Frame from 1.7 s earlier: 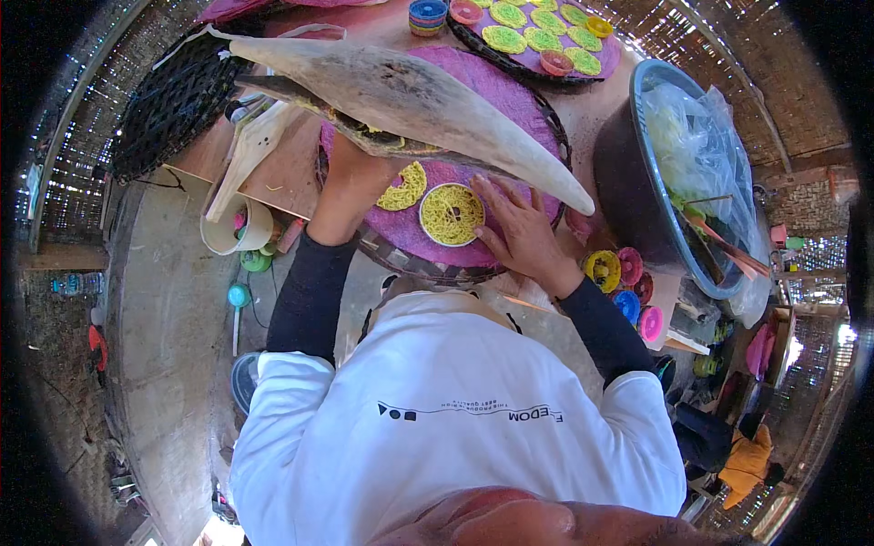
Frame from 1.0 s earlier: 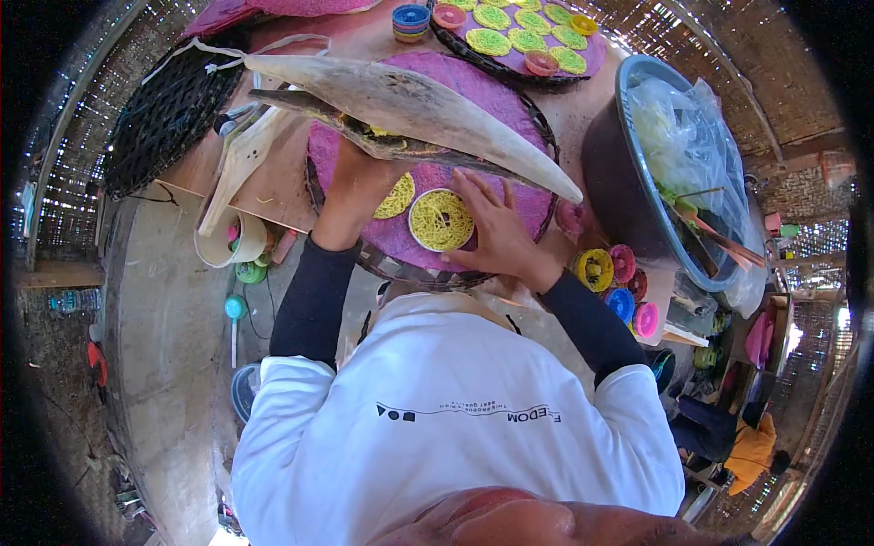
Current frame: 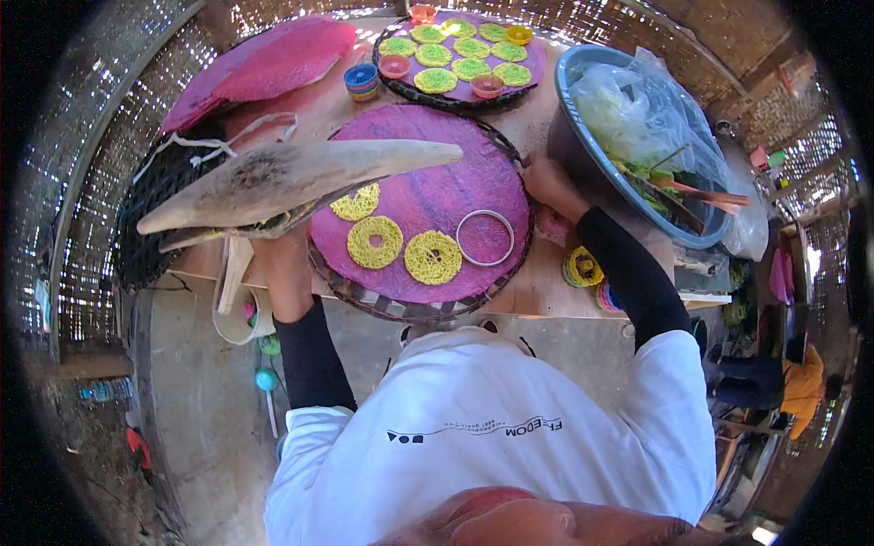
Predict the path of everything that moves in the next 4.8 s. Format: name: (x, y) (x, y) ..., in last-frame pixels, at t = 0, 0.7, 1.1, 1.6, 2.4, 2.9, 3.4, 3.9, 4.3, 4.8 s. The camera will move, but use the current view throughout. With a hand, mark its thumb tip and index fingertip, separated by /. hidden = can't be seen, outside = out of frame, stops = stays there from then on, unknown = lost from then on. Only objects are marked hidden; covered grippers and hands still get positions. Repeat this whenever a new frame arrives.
wooden press handle with white plunger: (289, 175) (237, 208) (359, 314) (527, 270) (387, 92) (392, 108) (399, 81) (303, 71) stops
wooden press barrel with red nozzle: (266, 227) (226, 257) (363, 353) (451, 237) (259, 256) (373, 209) (460, 114) (321, 128) (347, 126) (344, 127)
flat dough spatula: (675, 207) (675, 207) (675, 207) (675, 207) (670, 192) (666, 183) (617, 109) (478, 173) (509, 191) (521, 211)
left hand: (305, 200)/(275, 183) (255, 230)/(214, 212) (420, 344)/(425, 301) (451, 290)/(463, 260) (309, 176)/(236, 167) (369, 151)/(318, 130) (360, 100)/(444, 50) (311, 113)/(320, 75) (385, 111)/(327, 94) (364, 111)/(336, 89)
right hand: (519, 166)/(528, 164) (506, 296)/(501, 290) (493, 355)/(503, 309) (530, 182)/(553, 139) (604, 158)/(614, 147) (667, 197)/(670, 196) (573, 202)/(586, 148) (535, 259)/(530, 220) (535, 242)/(529, 192) (558, 250)/(551, 203)

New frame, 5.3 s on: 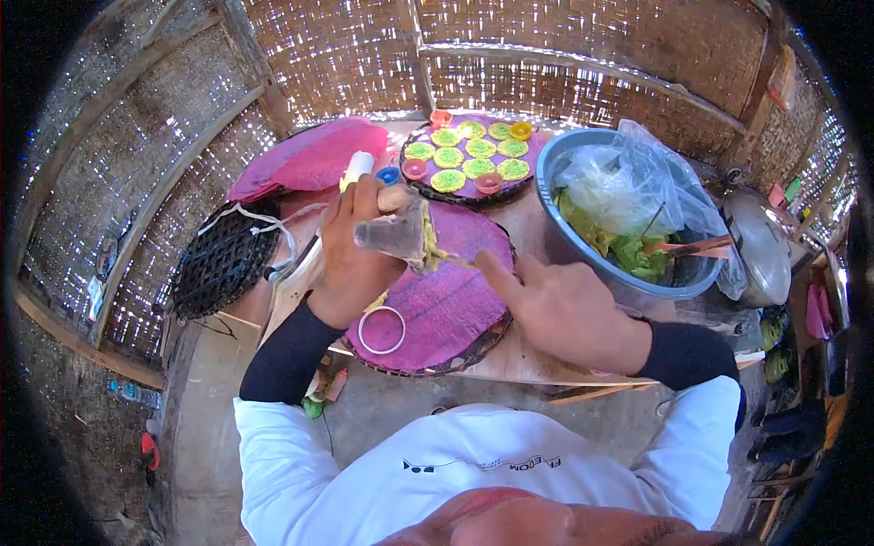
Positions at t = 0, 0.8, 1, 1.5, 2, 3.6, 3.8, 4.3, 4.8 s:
wooden press handle with white plunger: (363, 177) (357, 147) (376, 160) (441, 291) (501, 263) (379, 282) (383, 285) (370, 295) (392, 291)
wooden press barrel with red nozzle: (399, 235) (312, 196) (266, 205) (298, 256) (362, 288) (377, 312) (376, 314) (365, 321) (390, 320)
flat dough spatula: (457, 259) (597, 229) (645, 247) (643, 264) stops
left hand: (405, 224)/(397, 192) (325, 198)/(299, 178) (282, 203)/(266, 175) (335, 256)/(337, 221) (388, 295)/(368, 268) (289, 241)/(304, 226) (293, 238)/(306, 230) (284, 250)/(295, 245) (308, 257)/(317, 254)
right hand: (518, 296)/(496, 258) (645, 271)/(638, 256) (659, 250)/(665, 252) (500, 237)/(422, 274) (503, 251)/(489, 235) (439, 297)/(440, 330) (433, 300)/(434, 330) (418, 308)/(425, 330) (426, 300)/(454, 324)

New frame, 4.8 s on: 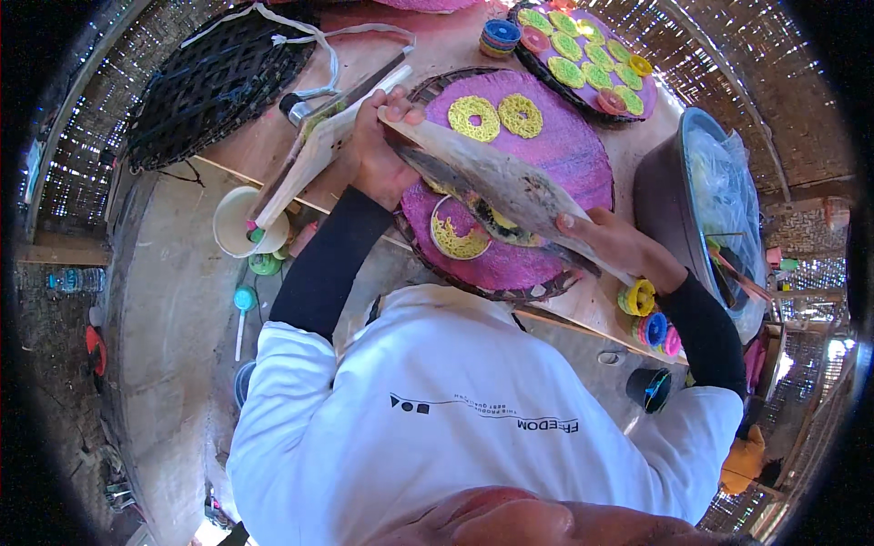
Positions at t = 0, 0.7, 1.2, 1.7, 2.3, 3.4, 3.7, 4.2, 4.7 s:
wooden press handle with white plunger: (508, 184) (480, 181) (481, 121) (406, 116) (405, 110) (396, 109) (387, 112) stops
wooden press barrel with red nozzle: (492, 221) (467, 214) (444, 158) (366, 168) (376, 157) (369, 150) (362, 154) stops
left hand: (380, 91)/(396, 91) (352, 97)/(380, 94) (494, 200)/(482, 132) (422, 162)/(409, 141) (423, 153)/(391, 119) (419, 157)/(382, 118) (406, 160)/(378, 125) (413, 158)/(381, 118) (402, 157)/(370, 119)
right hand: (557, 219)/(552, 246) (544, 224)/(552, 246) (561, 232)/(545, 216) (490, 245)/(499, 203) (486, 257)/(488, 215) (497, 234)/(492, 218) (501, 224)/(502, 214) (495, 239)/(498, 229) (457, 265)/(486, 188)

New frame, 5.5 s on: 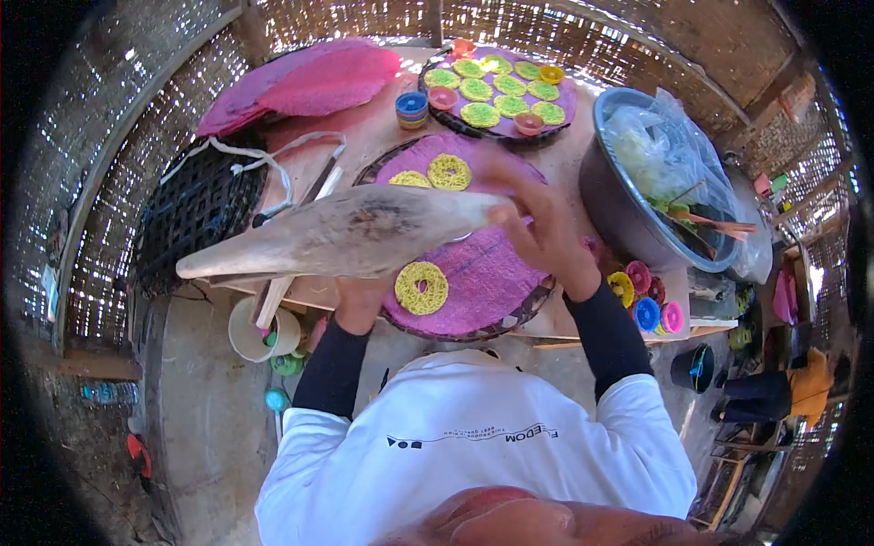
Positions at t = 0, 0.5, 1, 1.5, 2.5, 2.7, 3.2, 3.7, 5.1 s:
wooden press handle with white plunger: (355, 229) (660, 214) (646, 137) (531, 85) (516, 115) (517, 103) (564, 90) (499, 48) (508, 106)
wooden press barrel with red nozzle: (449, 220) (549, 203) (563, 170) (470, 166) (465, 199) (475, 174) (559, 144) (510, 99) (392, 88)
flat dough spatula: (692, 238) (692, 238) (692, 238) (668, 207) (630, 190) (655, 201) (721, 175) (677, 183) (652, 209)
left hand: (401, 252)/(377, 214) (540, 241)/(562, 206) (556, 141)/(565, 115) (504, 87)/(456, 50) (478, 138)/(441, 120) (478, 124)/(445, 102) (581, 151)/(576, 114) (563, 116)/(545, 79) (393, 80)/(395, 53)
right hand: (511, 192)/(501, 164) (657, 153)/(667, 127) (711, 152)/(700, 147) (660, 221)/(661, 223) (627, 204)/(628, 203) (662, 217)/(656, 212) (731, 205)/(718, 173) (675, 243)/(684, 196) (656, 216)/(659, 218)

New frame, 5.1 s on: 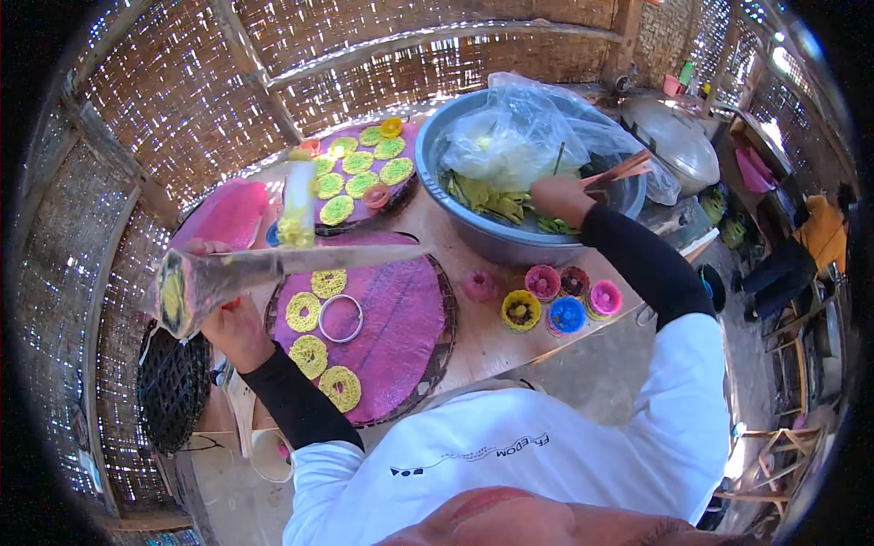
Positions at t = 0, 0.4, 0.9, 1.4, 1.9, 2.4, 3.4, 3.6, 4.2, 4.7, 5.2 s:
wooden press handle with white plunger: (295, 232) (336, 326) (401, 253) (325, 318) (312, 234) (317, 284) (312, 286) (306, 298) (290, 271) (234, 302) (242, 305)
wooden press barrel with red nozzle: (205, 283) (196, 338) (295, 316) (350, 363) (294, 304) (321, 311) (321, 311) (314, 321) (281, 299) (239, 337) (246, 340)
white ring mold: (340, 318) (340, 318) (340, 318) (340, 318) (340, 318) (340, 318) (340, 318) (340, 318) (340, 318) (342, 320) (358, 323)
flat dough spatula: (533, 199) (563, 214) stops
left hand: (199, 281)/(195, 254) (219, 329)/(201, 301) (332, 318)/(306, 292) (384, 383)/(360, 348) (167, 281)/(193, 219) (224, 277)/(236, 261) (231, 276)/(241, 267) (228, 286)/(236, 285) (319, 297)/(290, 258) (259, 326)/(248, 317) (267, 334)/(257, 324)
right hand: (541, 203)/(547, 202) (372, 325)/(345, 332) (403, 295)/(401, 238) (364, 388)/(341, 298) (372, 263)/(384, 286) (358, 276)/(368, 300) (343, 292)/(385, 301) (337, 299)/(381, 309) (357, 266)/(355, 279) (353, 341)/(340, 283) (363, 346)/(360, 278)

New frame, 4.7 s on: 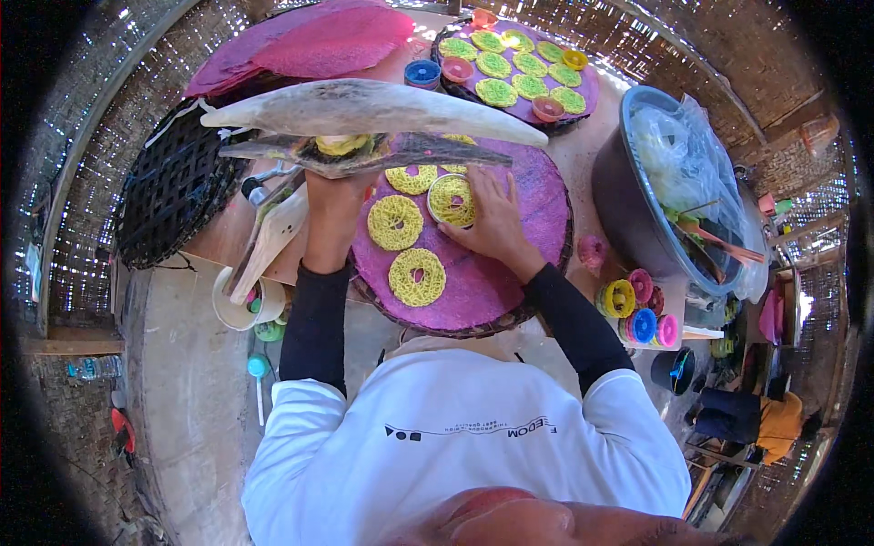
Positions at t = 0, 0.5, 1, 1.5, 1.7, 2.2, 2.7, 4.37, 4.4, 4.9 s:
wooden press handle with white plunger: (366, 109) (370, 120) (465, 141) (504, 209) (481, 210) (492, 216) (467, 204) (433, 155) stops
wooden press barrel with red nozzle: (341, 154) (345, 163) (443, 187) (487, 236) (468, 241) (484, 244) (458, 233) (409, 190) stops
white ring mold: (455, 201) (480, 216) (474, 254) stops
left hand: (384, 156)/(368, 137) (383, 170)/(371, 151) (488, 215)/(466, 161) (360, 103)/(407, 116) (365, 110)/(393, 127) (393, 135)/(409, 147) (355, 126)/(373, 131) (460, 197)/(440, 158) stops
right hand: (445, 227)/(474, 163) (467, 242)/(504, 173) (587, 225)/(554, 202) (555, 245)/(532, 275) (536, 243)/(526, 276) (552, 245)/(559, 279) (512, 233)/(542, 257) (497, 290)/(505, 255) (499, 289)/(508, 255) (495, 293)/(501, 269)

